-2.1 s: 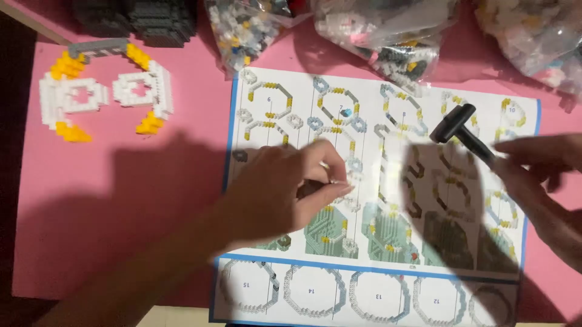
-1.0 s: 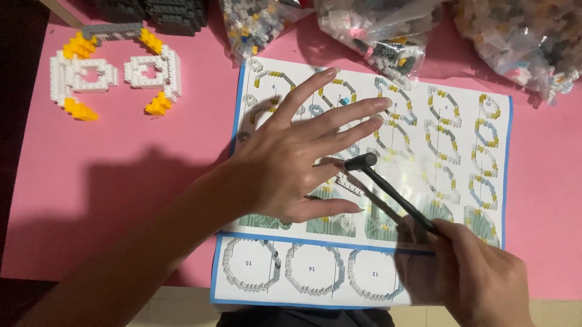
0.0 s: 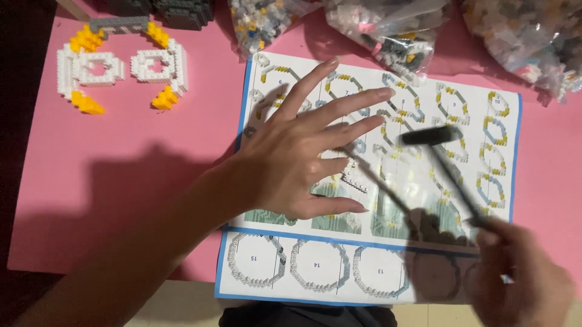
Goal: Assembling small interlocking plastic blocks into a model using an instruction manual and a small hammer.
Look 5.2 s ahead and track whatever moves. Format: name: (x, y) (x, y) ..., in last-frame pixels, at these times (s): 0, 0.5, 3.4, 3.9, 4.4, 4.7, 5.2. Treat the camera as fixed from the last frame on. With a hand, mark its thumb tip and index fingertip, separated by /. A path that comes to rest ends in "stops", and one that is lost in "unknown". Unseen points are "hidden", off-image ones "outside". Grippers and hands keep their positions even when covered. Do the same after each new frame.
small black hammer: (449, 171) (484, 142) hidden hidden (472, 131) stops
small white block assembly: (353, 177) (355, 179) (358, 187) (359, 167) (362, 166) (356, 173) (359, 174)
left hand: (368, 212)/(345, 171) (356, 202)/(353, 159) (366, 181)/(363, 179) (361, 155)/(365, 155) (363, 156)/(366, 152) (358, 152)/(361, 156) (359, 152)/(355, 169)
right hand: (490, 231)/(481, 218) (519, 197)/(523, 185) unknown

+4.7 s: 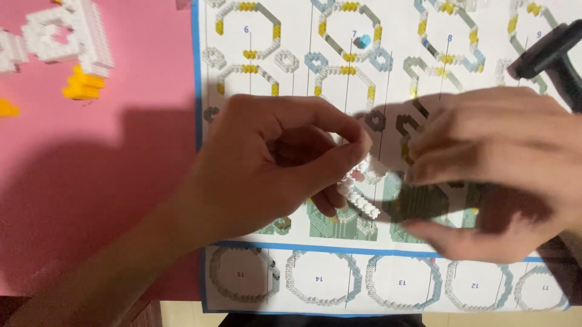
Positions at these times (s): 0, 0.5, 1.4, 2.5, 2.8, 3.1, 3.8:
small white block assembly: (361, 184) (365, 187) (371, 164) (374, 196) stops
left hand: (364, 152)/(370, 154) (366, 153)/(361, 175) (366, 156)/(350, 190) (364, 189)/(360, 200) (362, 196)/(333, 229) (357, 196)/(369, 190) (359, 186)/(366, 185)
right hand: (402, 224)/(415, 183) (379, 212)/(385, 180) (392, 157)/(400, 147) (402, 144)/(411, 169) (402, 130)/(420, 158) (394, 163)/(411, 177) (402, 176)/(414, 196)

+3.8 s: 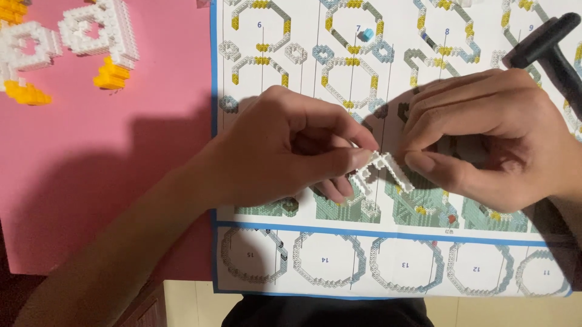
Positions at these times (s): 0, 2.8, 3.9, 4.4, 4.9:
small white block assembly: (378, 170) (394, 167) (389, 154) (390, 133) (391, 110)
left hand: (365, 159)/(372, 160) (349, 167)/(364, 153) (357, 154)/(371, 140) (344, 154)/(361, 139) (380, 149)/(390, 143)

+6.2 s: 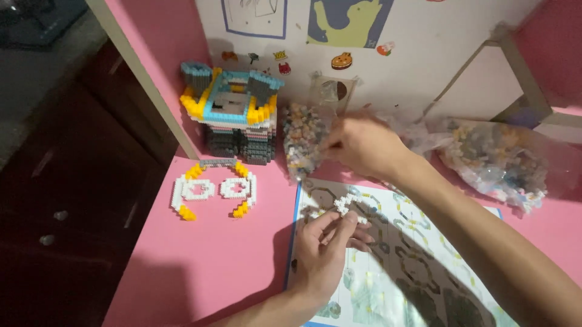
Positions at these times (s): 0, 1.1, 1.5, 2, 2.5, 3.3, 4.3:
small white block assembly: (350, 206) (367, 209) (369, 207) (371, 214) (375, 215) (378, 220) (376, 220)
tiny white block: hidden hidden (389, 232) (379, 233) (381, 237) (384, 242) (379, 238)
left hand: (353, 214)/(364, 227) (368, 220)/(379, 230) (368, 215)/(379, 223) (371, 222)/(379, 227) (372, 224)/(382, 227) (376, 230)/(387, 235) (369, 230)/(381, 242)
right hand: (324, 151)/(327, 156) (362, 134)/(360, 135) (397, 230)/(390, 235) (386, 233)/(380, 229) (389, 236)/(383, 236) (391, 240)/(387, 245) (383, 236)/(381, 243)

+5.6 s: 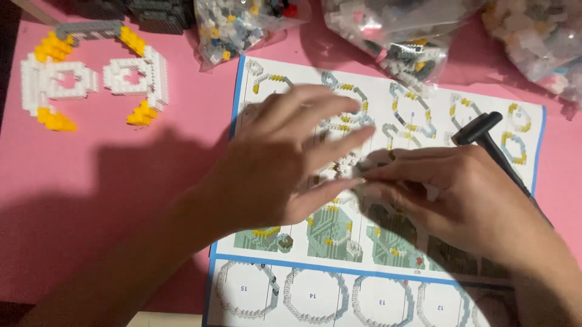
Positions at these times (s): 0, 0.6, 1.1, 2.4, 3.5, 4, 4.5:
small black hammer: (498, 158) (501, 165) (429, 206) (436, 206) (431, 205) (448, 203) (432, 206)
small white block assembly: (347, 166) (353, 184) (362, 179) stops
left hand: (356, 182)/(368, 132) (358, 242)/(380, 140) (370, 242)/(359, 155) (366, 240)/(330, 182) (368, 240)/(336, 174) (366, 239)/(331, 179) (364, 222)/(364, 156)
right hand: (376, 197)/(361, 176) (518, 213)/(536, 205) (475, 268)/(474, 249) (468, 266)/(470, 252) (469, 264)/(468, 252) (481, 267)/(483, 252) (482, 264)/(479, 250)

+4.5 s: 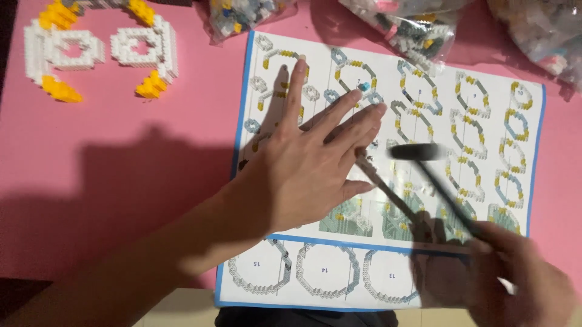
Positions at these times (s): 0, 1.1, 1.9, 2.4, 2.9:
small black hammer: (436, 184) (491, 137) stops
small white block assembly: (369, 154) (383, 168) (359, 87) (351, 105) (366, 130)
left hand: (375, 196)/(373, 133) (385, 159)/(376, 146) (347, 91)/(360, 92) (343, 87)/(358, 92) (375, 131)/(372, 127)
right hand: (487, 236)/(483, 224) outside outside unknown

